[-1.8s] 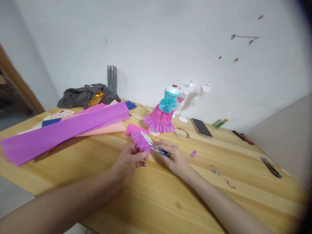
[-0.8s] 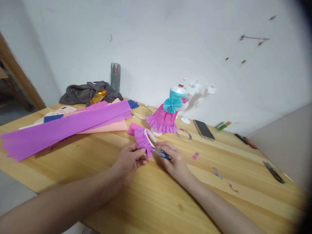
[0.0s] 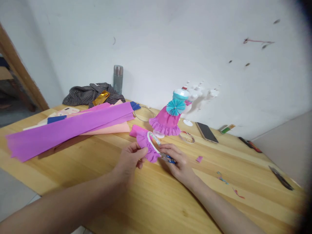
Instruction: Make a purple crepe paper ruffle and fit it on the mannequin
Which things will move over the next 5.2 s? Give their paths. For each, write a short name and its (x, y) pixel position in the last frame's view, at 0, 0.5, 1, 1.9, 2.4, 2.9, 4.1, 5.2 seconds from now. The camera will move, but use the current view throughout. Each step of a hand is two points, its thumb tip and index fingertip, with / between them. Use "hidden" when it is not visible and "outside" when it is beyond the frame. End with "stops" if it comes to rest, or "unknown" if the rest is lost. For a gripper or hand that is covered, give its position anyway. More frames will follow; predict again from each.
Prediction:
purple crepe paper ruffle: (147, 147) (148, 151) (142, 168) (146, 169) (152, 163) (155, 155) (195, 88) (165, 163)
white tape roll: (154, 143) (156, 146) (154, 160) (156, 157) (158, 153) (160, 148) hidden (178, 152)
blue-handled thread snips: (167, 158) (172, 162) (177, 175) (173, 166) (177, 158) (182, 146) (226, 74) (194, 157)
small pink paper rectangle: (137, 131) (137, 131) (137, 131) (137, 131) (137, 131) (137, 131) (137, 131) (148, 135)
left hand: (152, 149)/(146, 151) (143, 138)/(146, 143) unknown
right hand: (164, 156)/(157, 153) (166, 159)/(158, 155) (167, 170)/(157, 163) (166, 161)/(160, 160) (170, 155)/(166, 161) (172, 150)/(171, 156) (222, 78)/(215, 88) (187, 153)/(186, 159)

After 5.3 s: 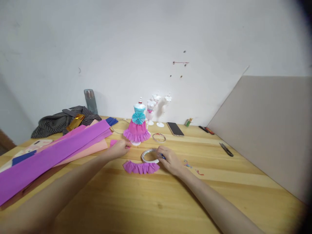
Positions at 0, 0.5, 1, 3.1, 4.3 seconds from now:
purple crepe paper ruffle: (141, 168) (141, 168) (141, 168) (174, 164) (145, 131)
white tape roll: (150, 156) (150, 157) (149, 158) (176, 144) (159, 114)
blue-handled thread snips: (162, 156) (161, 158) (161, 158) (219, 143) (191, 118)
small pink paper rectangle: (117, 144) (116, 144) (120, 135) (114, 138) (114, 138)
mini mannequin in pink and turquoise dress: (138, 124) (138, 124) (138, 124) (136, 146) (130, 147)
left hand: (133, 150)/(132, 146) (133, 148)/(134, 146) (122, 142)/(123, 140) (124, 181)/(132, 173) (133, 116)/(129, 120)
right hand: (157, 154)/(157, 160) (156, 156)/(157, 162) (156, 156)/(156, 162) (193, 134)/(189, 150) (179, 108)/(174, 124)

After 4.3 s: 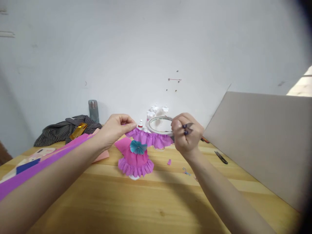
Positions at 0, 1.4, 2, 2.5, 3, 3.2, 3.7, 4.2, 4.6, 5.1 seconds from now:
purple crepe paper ruffle: (150, 138) (140, 130) (140, 130) (142, 132) (143, 132) (142, 133) (144, 133) (145, 134) (149, 133) (148, 134)
white tape roll: (160, 125) (150, 123) (149, 123) (150, 123) (152, 121) (150, 123) (151, 122) (149, 123) (155, 122) (154, 122)
blue-handled thread snips: (186, 128) (160, 116) (159, 116) (168, 121) (171, 123) (167, 124) (171, 120) (167, 119) (175, 118) (174, 115)
left hand: (139, 126)/(135, 129) (136, 126)/(134, 126) (135, 126)/(137, 123) (133, 126)/(136, 120) (133, 130)/(137, 127) (134, 132)/(136, 128) (130, 131)/(134, 132) (139, 131)/(135, 133) (136, 130)/(135, 133) (134, 134)/(134, 136)
right hand: (176, 120)/(173, 133) (154, 119)/(155, 124) (153, 119)/(153, 125) (160, 118)/(159, 126) (164, 119)/(160, 127) (162, 119)/(158, 127) (163, 117)/(160, 126) (161, 117)/(159, 126) (168, 116)/(167, 126) (167, 114)/(167, 125)

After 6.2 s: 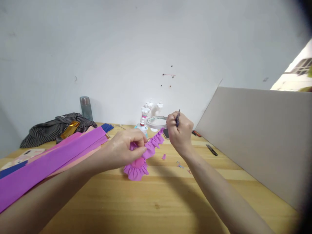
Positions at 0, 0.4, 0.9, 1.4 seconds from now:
purple crepe paper ruffle: (151, 146) (158, 173) (153, 218) outside
white tape roll: (156, 122) (165, 145) (156, 186) (145, 199)
blue-handled thread snips: (178, 118) (189, 147) (172, 175) (159, 178)
left hand: (142, 146)/(138, 153) (144, 172)/(140, 180) (145, 222)/(136, 223) outside
right hand: (170, 117)/(170, 127) (178, 138)/(181, 152) (162, 176)/(168, 188) (150, 180)/(152, 193)

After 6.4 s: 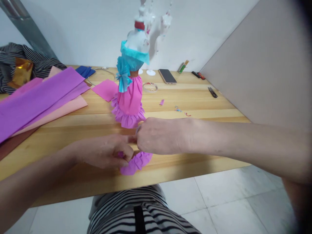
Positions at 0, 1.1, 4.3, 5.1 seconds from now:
purple crepe paper ruffle: (136, 162) hidden hidden (120, 157)
blue-handled thread snips: hidden (146, 144) (160, 128) (167, 122)
right hand: (145, 142)/(157, 148) (150, 141)/(155, 146) (164, 136)/(156, 121) (142, 125)/(130, 141)

